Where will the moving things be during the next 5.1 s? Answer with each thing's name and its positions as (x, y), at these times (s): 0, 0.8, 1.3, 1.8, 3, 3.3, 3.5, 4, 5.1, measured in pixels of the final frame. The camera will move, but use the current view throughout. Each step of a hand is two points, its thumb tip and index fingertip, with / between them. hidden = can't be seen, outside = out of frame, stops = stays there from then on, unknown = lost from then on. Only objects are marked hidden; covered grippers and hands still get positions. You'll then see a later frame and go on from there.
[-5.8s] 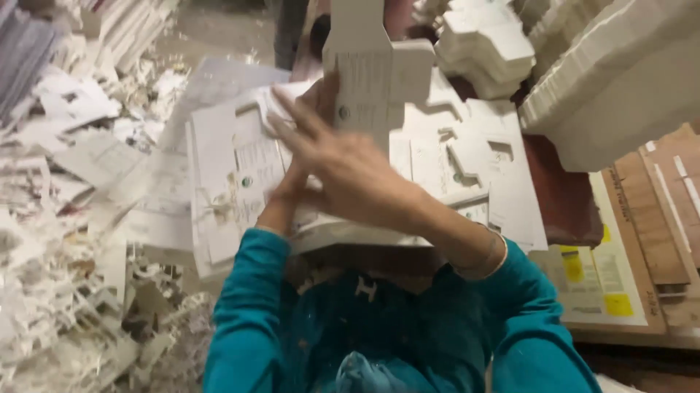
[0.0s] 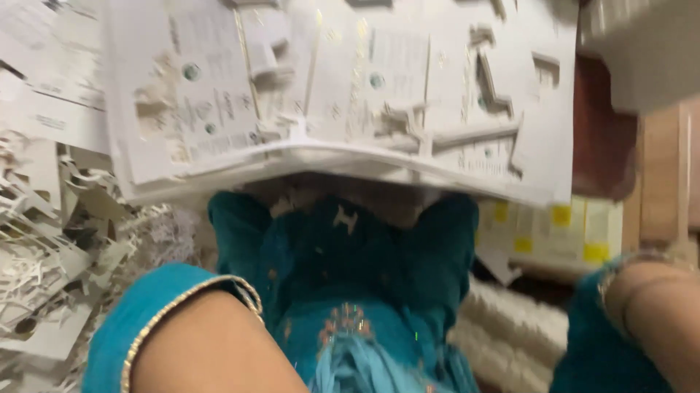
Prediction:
stack of die-cut sheets with ragged cutouts: (345, 82) (345, 82) (345, 82) (362, 77) (374, 43) (355, 40) (364, 25) (376, 29) (371, 81)
bundle of white carton blanks: (213, 82) (213, 82) (213, 82) (248, 97) (230, 98) (250, 90) (300, 92) (324, 82) (251, 38)

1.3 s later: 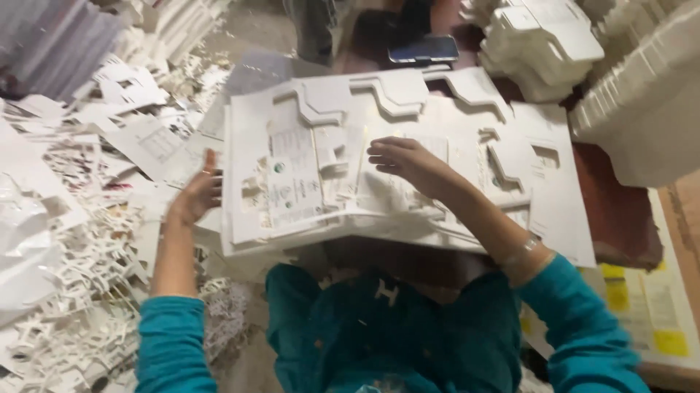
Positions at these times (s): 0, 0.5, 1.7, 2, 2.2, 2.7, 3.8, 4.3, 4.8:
stack of die-cut sheets with ragged cutouts: (399, 169) (397, 166) (404, 145) (392, 143) (397, 134) (404, 136) (400, 164) stops
bundle of white carton blanks: (295, 172) (315, 183) (309, 184) (321, 180) (354, 181) (372, 175) (330, 146) (345, 157) (330, 147)
left hand: (215, 146)/(233, 160) (289, 192)/(276, 185) (363, 96)/(365, 105) (346, 41)/(330, 65) (333, 23)/(315, 48) (340, 64)/(329, 79) (282, 100)/(284, 94) (292, 107)/(309, 105) (279, 98)/(287, 92)
right hand: (380, 144)/(369, 146) (338, 140)/(342, 133) (326, 164)/(322, 140) (346, 168)/(346, 149) (402, 195)/(418, 172) (420, 185)/(434, 162) (376, 146)/(380, 133) (399, 135)/(404, 140) (381, 149)/(413, 119)

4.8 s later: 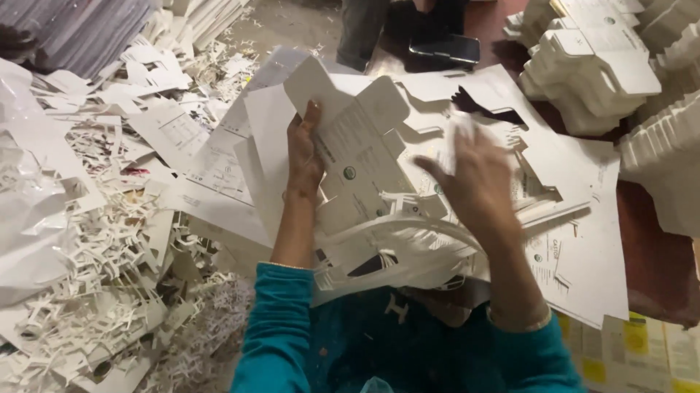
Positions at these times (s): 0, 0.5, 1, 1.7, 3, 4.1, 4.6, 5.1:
stack of die-cut sheets with ragged cutouts: (427, 191) (427, 191) (427, 191) (427, 191) (407, 194) (394, 209) (260, 138) outside
bundle of white carton blanks: (359, 158) (435, 128) (635, 64) (440, 129) (611, 51) stops
left hand: (312, 103)/(319, 96) (310, 124)/(348, 127) (370, 135)/(377, 141) (356, 132)/(349, 119) (350, 173)/(319, 129) (225, 233)/(224, 185) outside outside
right hand: (413, 168)/(449, 139) (457, 142)/(463, 132) outside (504, 135)/(537, 91) (551, 128)/(588, 129) (542, 182)/(541, 155) unknown

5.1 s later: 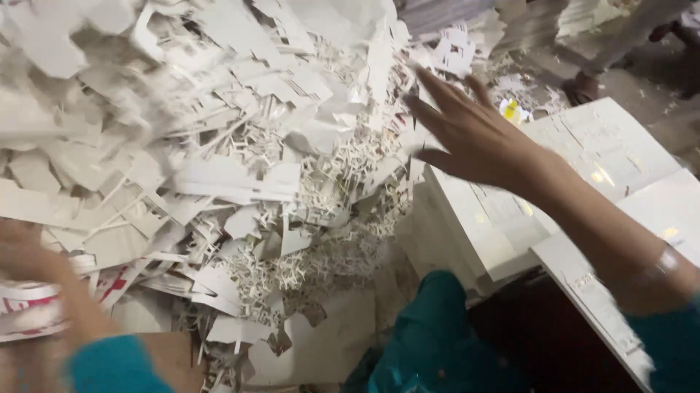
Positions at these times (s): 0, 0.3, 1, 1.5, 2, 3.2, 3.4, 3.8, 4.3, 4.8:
stack of printed white cardboard sheets: (651, 257) (651, 257) outside outside outside outside outside outside (667, 351) (661, 359)
left hand: (42, 204)/outside (354, 280)/(350, 268) (588, 227)/(562, 217) (568, 234)/(551, 225) (582, 214)/(555, 206) (494, 242)/(494, 210) (586, 274)/(578, 233) outside outside outside
right hand: (416, 156)/(409, 92) (670, 283)/(694, 238) outside outside outside outside outside outside outside outside

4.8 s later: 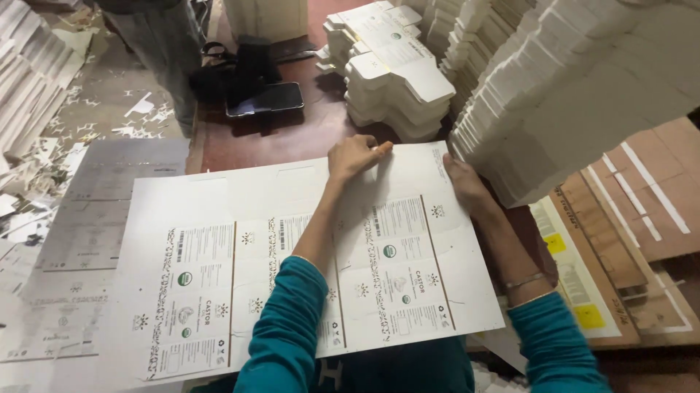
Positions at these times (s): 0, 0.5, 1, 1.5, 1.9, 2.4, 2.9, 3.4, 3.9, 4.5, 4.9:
stack of printed white cardboard sheets: (312, 262) (311, 259) (307, 262) (308, 255) (292, 256) (294, 254) (282, 256) (287, 262) (295, 260) (297, 271) (293, 268)
bundle of white carton blanks: (407, 253) (409, 256) (412, 259) (414, 257) (414, 256) (420, 261) (414, 263) (408, 265) (410, 253) (406, 253) (412, 251)
left hand: (390, 146)/(376, 151) (385, 125)/(379, 143) (401, 145)/(384, 157) (401, 137)/(384, 150) (413, 133)/(396, 139) (413, 116)/(400, 117) (418, 125)/(396, 114) (384, 111)/(374, 101) (392, 125)/(379, 121) (372, 118)/(369, 108) (380, 135)/(368, 130)
right hand: (444, 154)/(427, 158) (410, 127)/(415, 144) (432, 136)/(432, 141) (411, 153)/(419, 140) (416, 113)/(415, 141) (427, 99)/(428, 131) (433, 99)/(435, 130) (426, 137)/(424, 156) (413, 131)/(437, 136) (399, 146)/(417, 153) (396, 165)/(424, 157)

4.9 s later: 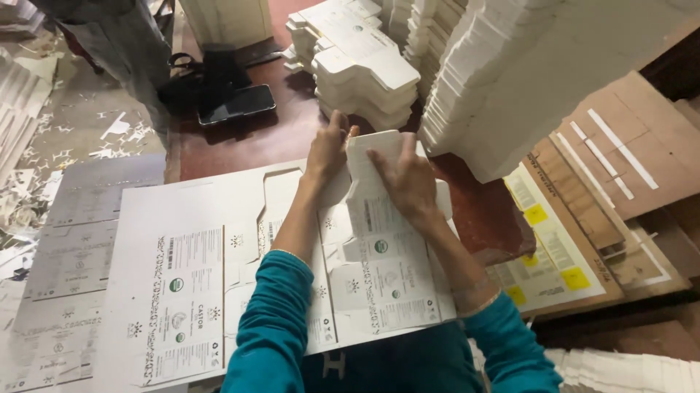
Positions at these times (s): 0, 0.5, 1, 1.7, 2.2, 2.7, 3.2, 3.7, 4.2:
stack of printed white cardboard sheets: (284, 267) (282, 259) (284, 286) (284, 272) (293, 267) stops
bundle of white carton blanks: (394, 235) (409, 232) (405, 220) (264, 256) (276, 265) (260, 247) (197, 261) (257, 260) (240, 287)
left hand: (354, 127)/(342, 124) (317, 107)/(334, 106) (401, 175)/(394, 151) (202, 316)/(185, 286) (214, 334)/(209, 328) (209, 299)/(192, 277) (100, 343)/(112, 298) (198, 326)/(73, 303) (192, 320)/(167, 312)
right hand: (370, 154)/(398, 143) (423, 162)/(466, 140) (469, 256)/(507, 201) (420, 285)/(426, 276) (351, 295)/(369, 250) (358, 288)/(367, 282) (342, 296)/(371, 220) (324, 255)/(327, 233) (330, 278)/(328, 245)

